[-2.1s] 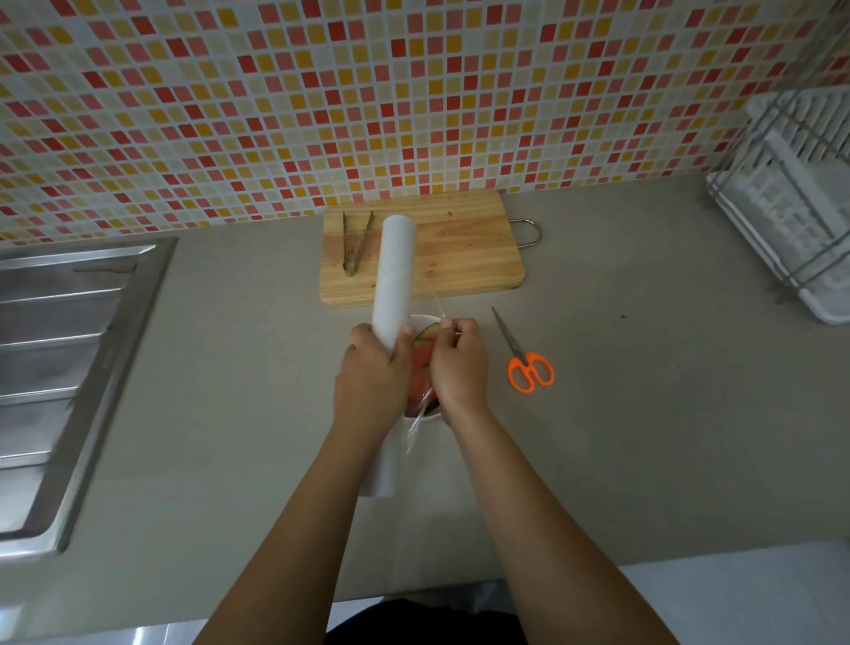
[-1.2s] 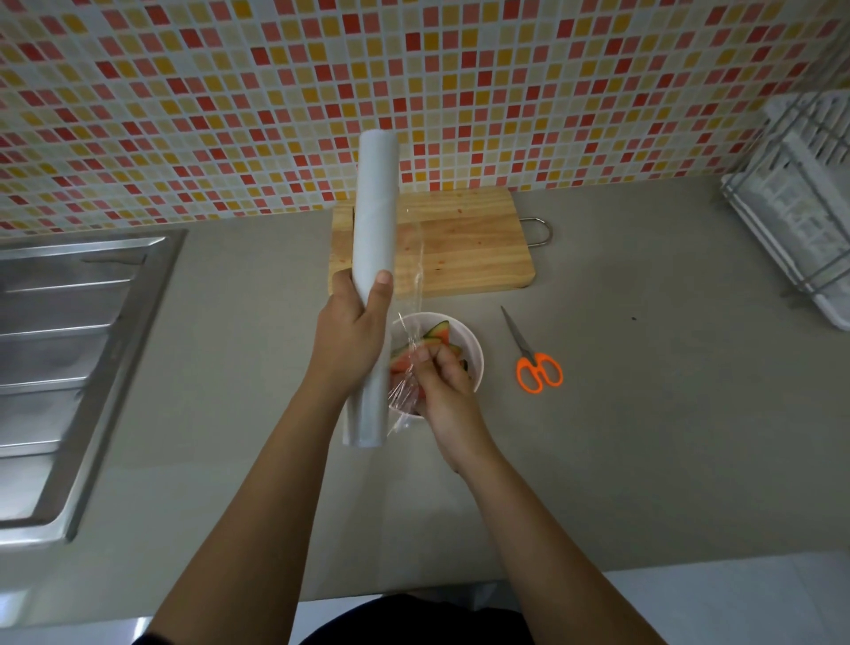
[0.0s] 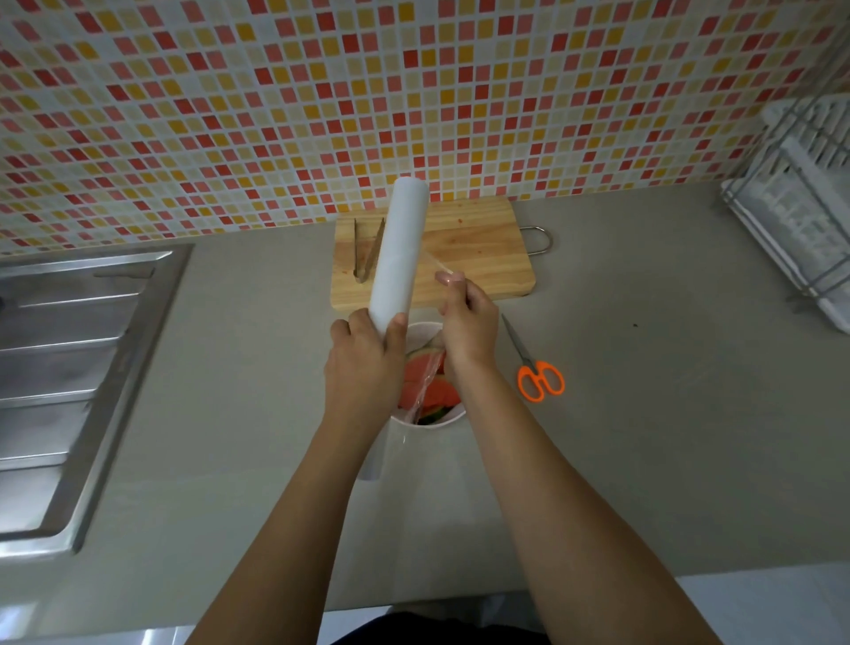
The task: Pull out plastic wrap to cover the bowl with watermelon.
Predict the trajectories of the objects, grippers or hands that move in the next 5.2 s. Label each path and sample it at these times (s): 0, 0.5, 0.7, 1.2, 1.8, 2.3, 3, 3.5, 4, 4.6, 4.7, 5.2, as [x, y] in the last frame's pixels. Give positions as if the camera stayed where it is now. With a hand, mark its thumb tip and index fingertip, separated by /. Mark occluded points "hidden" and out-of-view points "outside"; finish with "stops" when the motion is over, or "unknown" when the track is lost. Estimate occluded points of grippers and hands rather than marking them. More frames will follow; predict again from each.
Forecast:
roll of plastic wrap: [386, 323] [398, 353] [400, 355] [401, 359] [387, 353] [397, 381] [382, 394] stops
left hand: [396, 313]/[380, 325] [394, 327]/[404, 338] [396, 333]/[406, 342] [396, 338]/[408, 350] [395, 342]/[383, 353] [408, 376]/[385, 379] [386, 394]/[373, 410] [389, 391]/[364, 409] [392, 390]/[375, 402] [378, 387]/[380, 410] [379, 387]/[384, 413] [379, 388]/[377, 426]
right hand: [459, 272]/[432, 274] [439, 240]/[431, 265] [437, 250]/[442, 263] [463, 254]/[460, 250] [463, 271]/[474, 237] [488, 325]/[491, 301] [481, 345]/[484, 324] [483, 353]/[487, 334] [468, 343]/[449, 364] [492, 374]/[482, 389] [474, 412]/[469, 430] [387, 473]/[382, 474]

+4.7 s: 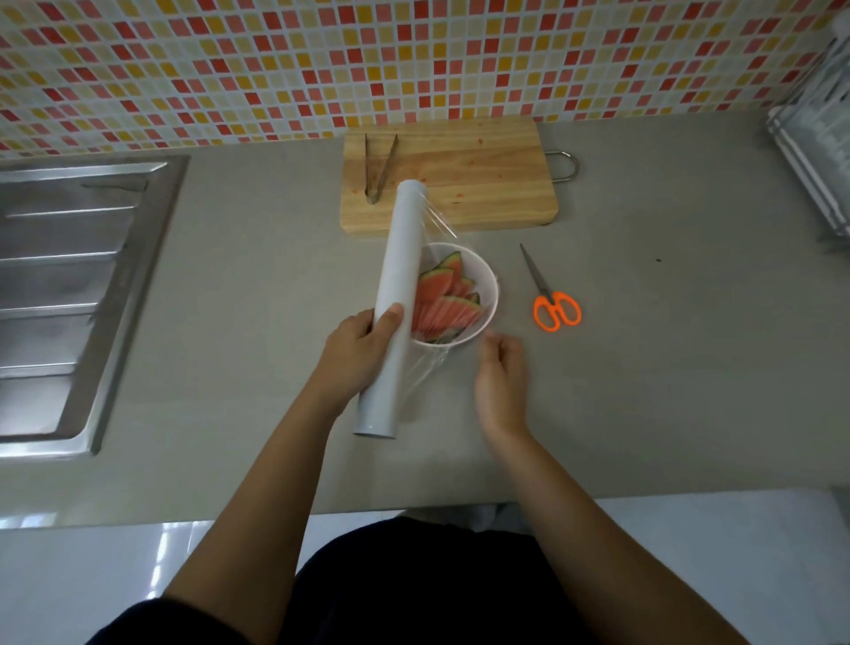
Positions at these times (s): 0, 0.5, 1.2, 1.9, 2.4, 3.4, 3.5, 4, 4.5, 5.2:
roll of plastic wrap: [394, 307] [397, 307] [392, 298] [394, 296] [395, 296] [397, 298] [397, 299] [375, 304] [365, 303] [377, 312]
left hand: [396, 303]/[399, 332] [397, 304]/[392, 344] [391, 297]/[384, 307] [396, 299]/[378, 292] [396, 299]/[378, 292] [403, 303]/[381, 293] [402, 301]/[380, 293] [389, 307]/[361, 321] [381, 302]/[355, 329] [386, 304]/[368, 336]
right hand: [490, 335]/[484, 352] [402, 389]/[397, 389] [427, 387]/[437, 388] [445, 351]/[450, 354] [471, 328]/[473, 330] [517, 285]/[526, 265] [502, 273]/[499, 259] [500, 268]/[481, 280] [499, 258]/[483, 268] [504, 252]/[492, 274]

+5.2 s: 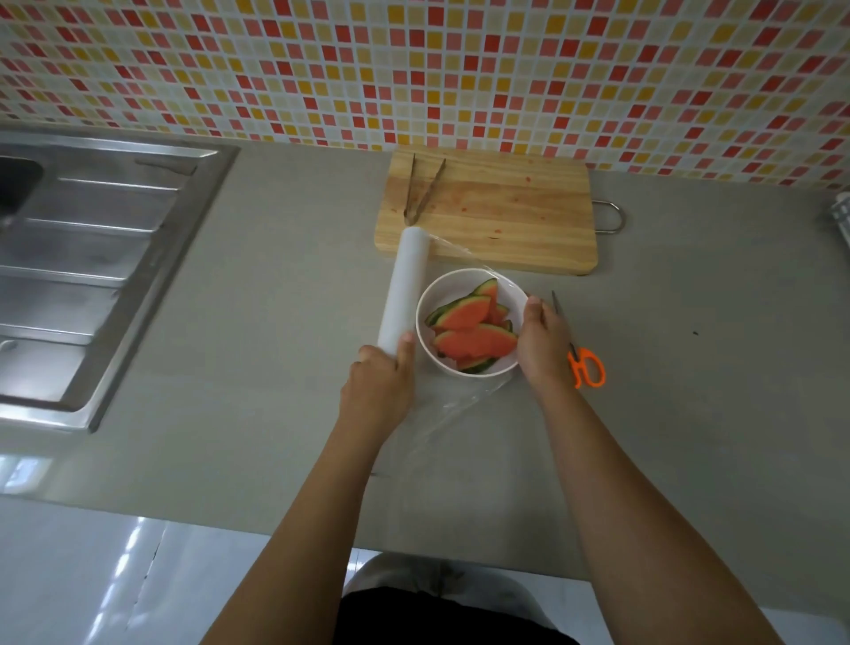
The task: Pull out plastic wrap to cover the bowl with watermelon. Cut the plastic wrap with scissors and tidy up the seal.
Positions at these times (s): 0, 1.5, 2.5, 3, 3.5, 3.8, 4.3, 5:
roll of plastic wrap: [394, 340] [398, 298] [400, 298] [402, 295] [400, 296] stops
white bowl of watermelon slices: [473, 322] [489, 287] stops
orange-handled scissors: [578, 354] hidden [573, 352] [496, 387] [419, 493] [397, 489] [392, 457] [392, 447]
left hand: [405, 335]/[381, 363] [396, 335]/[388, 343] [395, 349]/[389, 345] [391, 345]/[392, 345] [388, 347]/[394, 352] [388, 345]/[392, 356] [387, 341]/[393, 350] [384, 344]/[391, 349]
right hand: [535, 300]/[518, 320] [549, 264]/[529, 281] [572, 363]/[592, 360] [488, 409]/[497, 382] [395, 507]/[408, 495] [376, 494]/[387, 494] [373, 466]/[382, 467] [376, 447]/[383, 457]

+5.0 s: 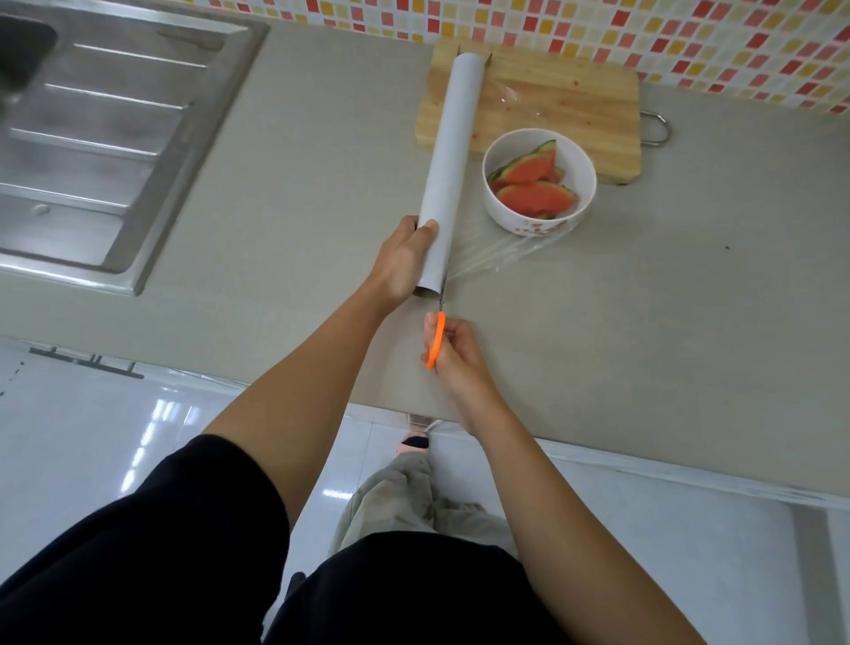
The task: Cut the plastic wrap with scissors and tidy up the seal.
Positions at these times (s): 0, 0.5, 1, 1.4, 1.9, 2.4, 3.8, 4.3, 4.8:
roll of plastic wrap: [446, 173] [446, 173] [448, 175] [444, 181] [442, 186] [433, 192] [362, 203] [305, 195] [301, 188]
orange-handled scissors: [441, 313] [444, 289] [454, 248] [457, 223] [457, 199] [456, 182] [414, 133] [386, 140] [350, 206]
left hand: [432, 222]/[435, 233] [431, 225]/[435, 237] [431, 225]/[435, 235] [428, 227]/[434, 237] [424, 229]/[431, 236] [409, 237]/[419, 238] [323, 247]/[337, 248] [271, 232]/[287, 241] [279, 219]/[284, 235]
right hand: [423, 315]/[426, 329] [430, 287]/[431, 307] [440, 252]/[441, 271] [441, 224]/[443, 245] [442, 201]/[441, 222] [443, 183]/[441, 211] [407, 124]/[406, 159] [374, 148]/[380, 176] [350, 217]/[370, 221]

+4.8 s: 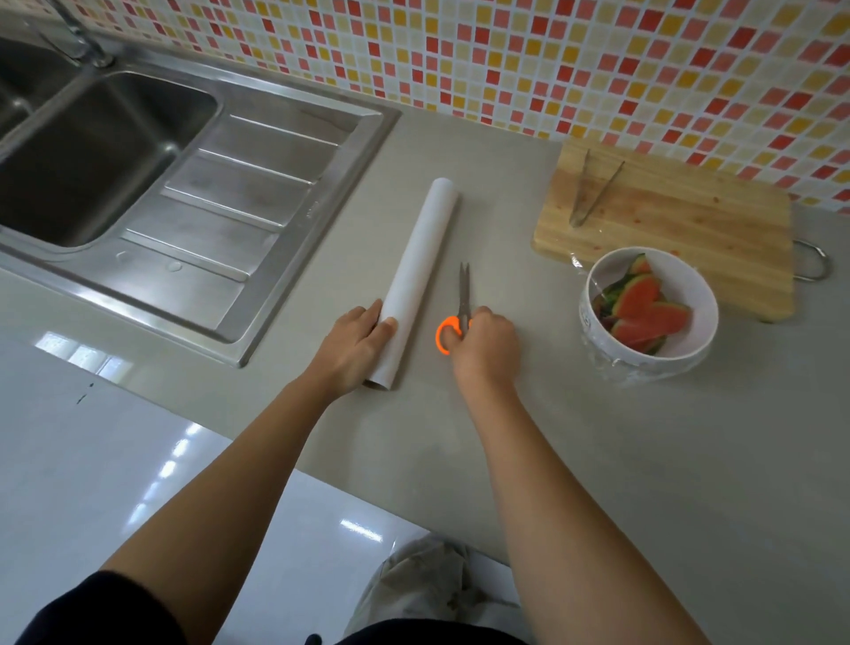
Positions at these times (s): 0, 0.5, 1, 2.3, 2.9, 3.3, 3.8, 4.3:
white bowl of watermelon slices: [649, 306] [649, 306] [649, 306] [608, 339] [603, 351] stops
orange-handled scissors: [464, 315] [458, 327] [456, 331] [523, 284] stops
left hand: [389, 317]/[389, 328] [389, 319]/[384, 310] [413, 285]/[385, 255] [561, 266]/[591, 312] [565, 276]/[566, 313] [574, 257]/[564, 288] [577, 265]/[577, 281] [598, 265]/[594, 287]
right hand: [458, 321]/[476, 325] [456, 329]/[478, 325] [443, 337]/[473, 338] [749, 342]/[664, 363] [671, 277]/[649, 298] [705, 283]/[678, 294] [717, 270]/[677, 280] [680, 271]/[656, 288]

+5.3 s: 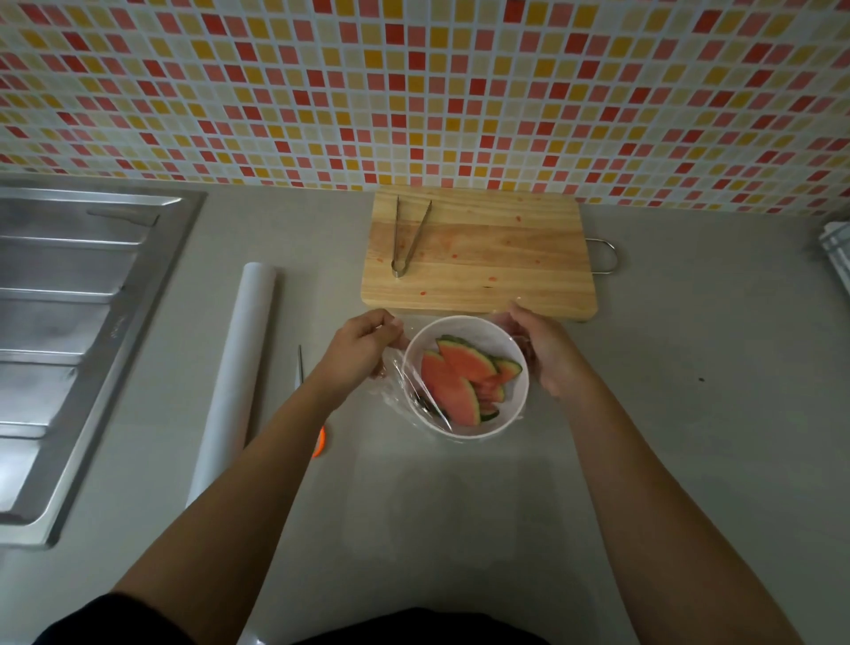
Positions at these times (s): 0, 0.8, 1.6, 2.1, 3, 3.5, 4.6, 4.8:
left hand: [395, 315]/[403, 340] [413, 313]/[403, 326] [410, 310]/[403, 326] [409, 310]/[402, 328] [400, 340]/[377, 308] [409, 360]/[402, 327] [377, 345]/[390, 323] [395, 355]/[413, 335]
right hand: [506, 301]/[491, 326] [497, 298]/[483, 312] [508, 297]/[490, 306] [501, 307]/[485, 312] [505, 330]/[497, 317] [514, 339]/[502, 319] [503, 332]/[488, 324] [506, 332]/[493, 323]

